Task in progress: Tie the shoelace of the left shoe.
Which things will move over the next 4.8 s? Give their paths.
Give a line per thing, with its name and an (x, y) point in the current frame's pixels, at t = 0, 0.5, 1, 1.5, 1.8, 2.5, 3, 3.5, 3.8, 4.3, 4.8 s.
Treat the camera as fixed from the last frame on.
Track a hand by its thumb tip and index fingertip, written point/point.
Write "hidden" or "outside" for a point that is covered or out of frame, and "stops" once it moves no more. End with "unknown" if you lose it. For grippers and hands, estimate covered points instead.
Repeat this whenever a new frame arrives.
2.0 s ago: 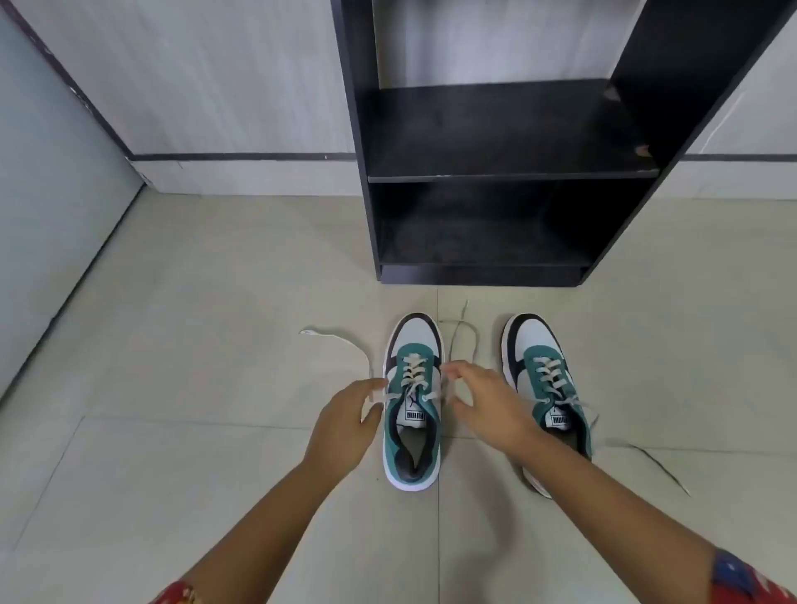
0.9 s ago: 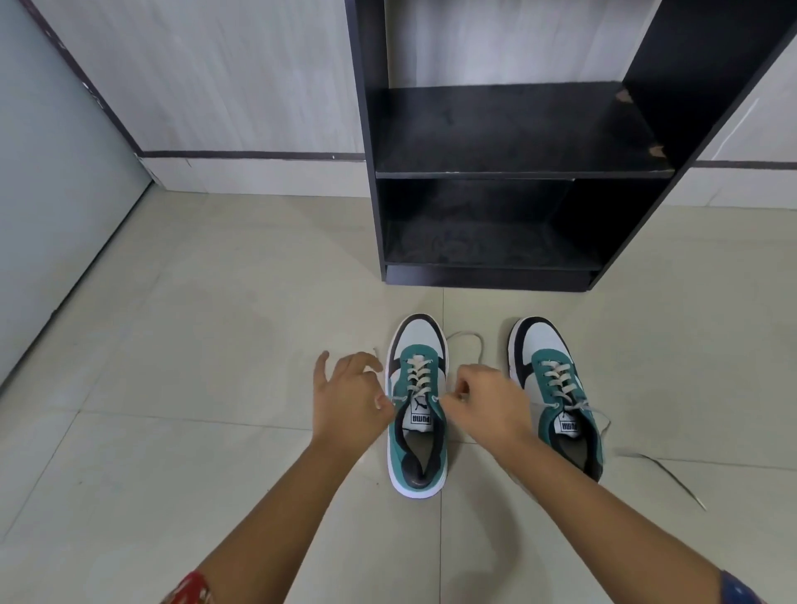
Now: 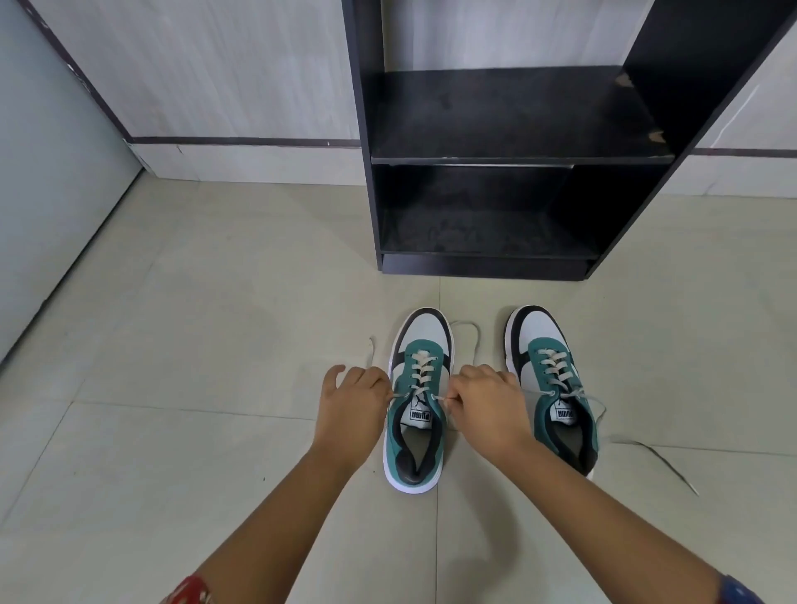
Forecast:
left hand: (377, 411)/(384, 404) (388, 387)/(410, 391) (417, 384)/(425, 389) (384, 322)/(391, 334) (427, 383)/(415, 384) (399, 366)/(397, 395) (375, 354)/(368, 393) (319, 346)/(314, 388) (358, 402)/(364, 394) (392, 389)/(391, 388) (387, 397)/(383, 405)
right hand: (447, 391)/(449, 395) (440, 391)/(432, 390) (438, 381)/(429, 387) (455, 347)/(446, 352) (430, 383)/(429, 382) (424, 405)/(414, 375) (451, 359)/(464, 385) (499, 396)/(512, 404) (461, 404)/(458, 396) (474, 398)/(484, 403) (482, 418)/(490, 424)

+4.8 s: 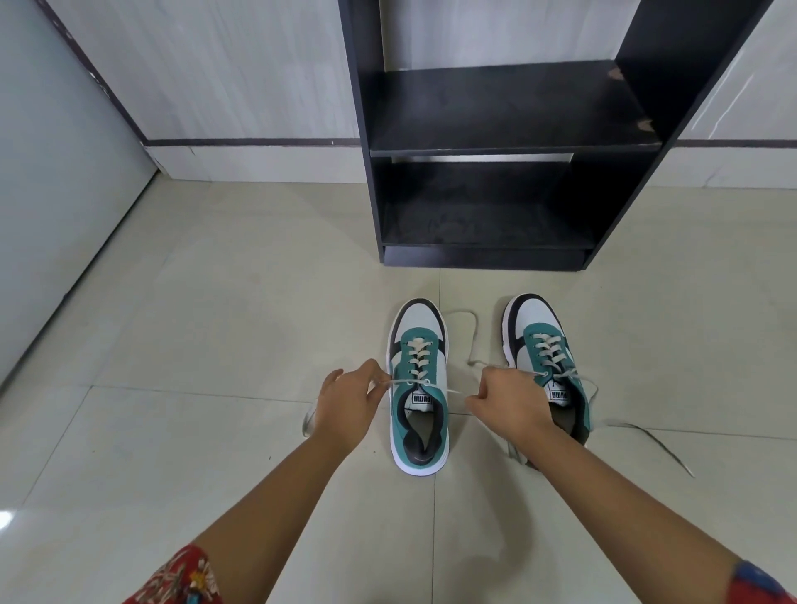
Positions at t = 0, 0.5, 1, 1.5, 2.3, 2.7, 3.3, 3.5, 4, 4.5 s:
left hand: (385, 377)/(382, 384) (378, 344)/(394, 365) (397, 350)/(421, 347) (410, 351)/(415, 334) (408, 364)/(414, 358) (395, 373)/(410, 365) (407, 371)/(393, 367) (381, 357)/(376, 360) (365, 370)/(372, 372) (360, 375)/(359, 379)
right hand: (476, 397)/(484, 401) (453, 357)/(440, 374) (433, 353)/(417, 350) (423, 357)/(426, 354) (427, 354)/(424, 363) (423, 351)/(420, 357) (416, 377)/(419, 389) (452, 371)/(448, 384) (472, 373)/(478, 380) (475, 386)/(479, 391)

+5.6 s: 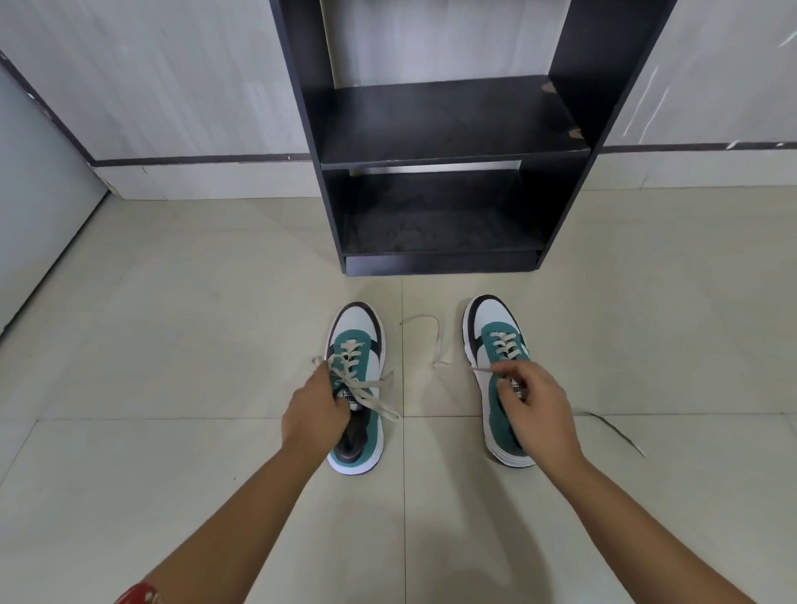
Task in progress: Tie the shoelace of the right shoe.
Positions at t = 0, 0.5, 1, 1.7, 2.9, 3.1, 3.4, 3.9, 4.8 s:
teal and white sneaker: (501, 380) (482, 396) (465, 402) (471, 402) stops
left hand: (339, 392)/(330, 364) (426, 400)/(438, 374) (449, 389)/(451, 386) (411, 389)/(406, 394) (470, 381)/(460, 379) (466, 381)/(467, 386) (466, 359)/(484, 365) (471, 372)/(476, 383) (458, 358)/(456, 375)
right hand: (501, 381)/(489, 369) (493, 424)/(511, 402) (485, 391)/(481, 393) (514, 405)/(515, 409) (487, 390)/(486, 409) (493, 386)/(490, 392) (479, 385)/(466, 385) (475, 392)/(466, 387) (473, 388)/(472, 393)

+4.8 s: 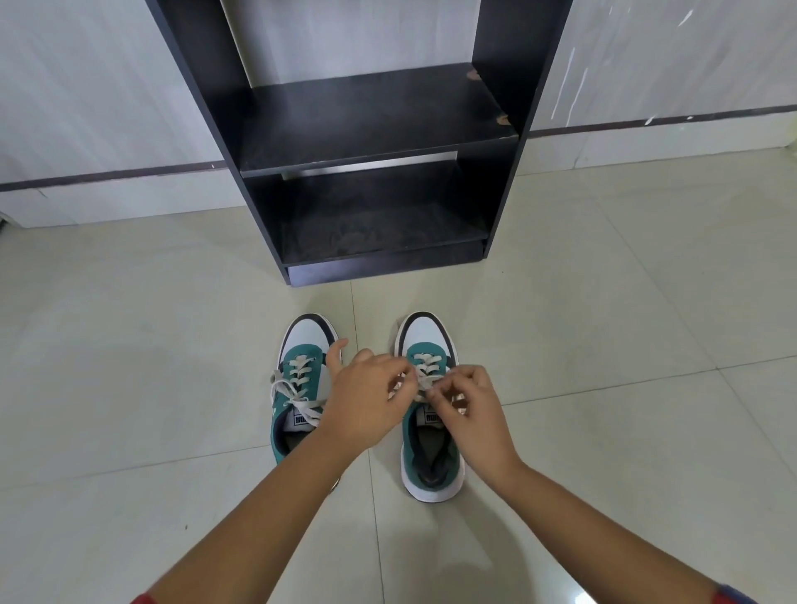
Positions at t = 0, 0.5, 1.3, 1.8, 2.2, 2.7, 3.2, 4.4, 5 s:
left hand: (409, 365)/(410, 382) (332, 383)/(335, 385) (397, 388)/(397, 389) (384, 400)/(387, 397) (411, 396)/(410, 395) (404, 392)/(400, 392) (411, 367)/(430, 379) (423, 389)/(428, 387) (427, 394)/(412, 387)
right hand: (429, 392)/(429, 397) (477, 350)/(495, 375) (460, 391)/(468, 403) (529, 408)/(521, 404) (441, 407)/(446, 409) (450, 399)/(462, 413) (448, 375)/(429, 387) (433, 381)/(426, 390) (441, 370)/(435, 409)

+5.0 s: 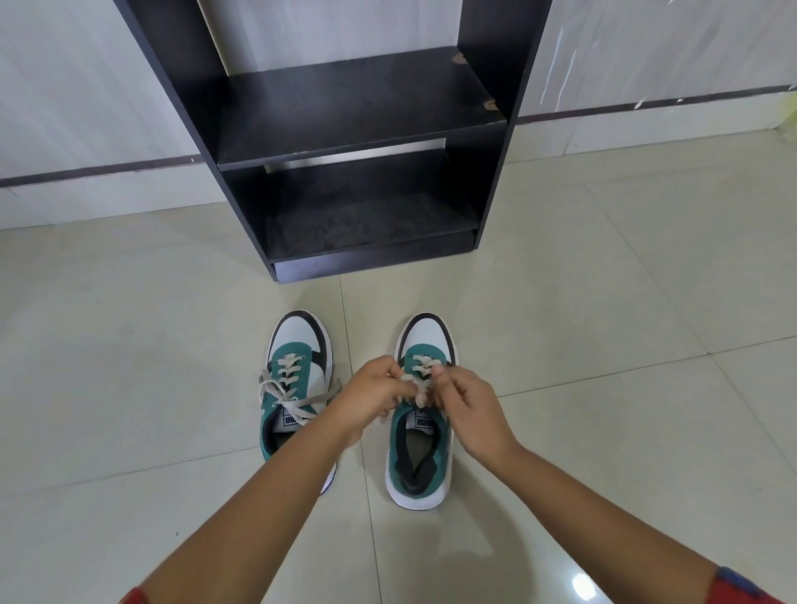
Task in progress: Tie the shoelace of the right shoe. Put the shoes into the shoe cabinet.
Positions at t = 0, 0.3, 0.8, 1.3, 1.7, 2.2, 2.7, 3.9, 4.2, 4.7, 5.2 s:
teal and white sneaker: (295, 400) (295, 400) (295, 400) (295, 400) (295, 400) (295, 400) (295, 400) (311, 338) (252, 220) outside outside
teal and white sneaker: (421, 411) (423, 411) (420, 411) (420, 410) (420, 413) (422, 414) (419, 420) (398, 325) (384, 173) outside outside
left hand: (418, 389)/(403, 382) (413, 389)/(397, 388) (383, 384)/(384, 388) (376, 390)/(388, 393) (391, 377)/(388, 399) (394, 393)/(386, 407) (356, 421)/(343, 397) (326, 437)/(300, 429) (248, 356)/(175, 348) outside outside
right hand: (432, 364)/(427, 405) (415, 400)/(419, 406) (474, 406)/(475, 412) (467, 404)/(471, 412) (470, 394)/(480, 402) (481, 399)/(484, 404) (433, 456)/(445, 418) (414, 431)/(440, 420) (423, 332)/(447, 310) outside outside

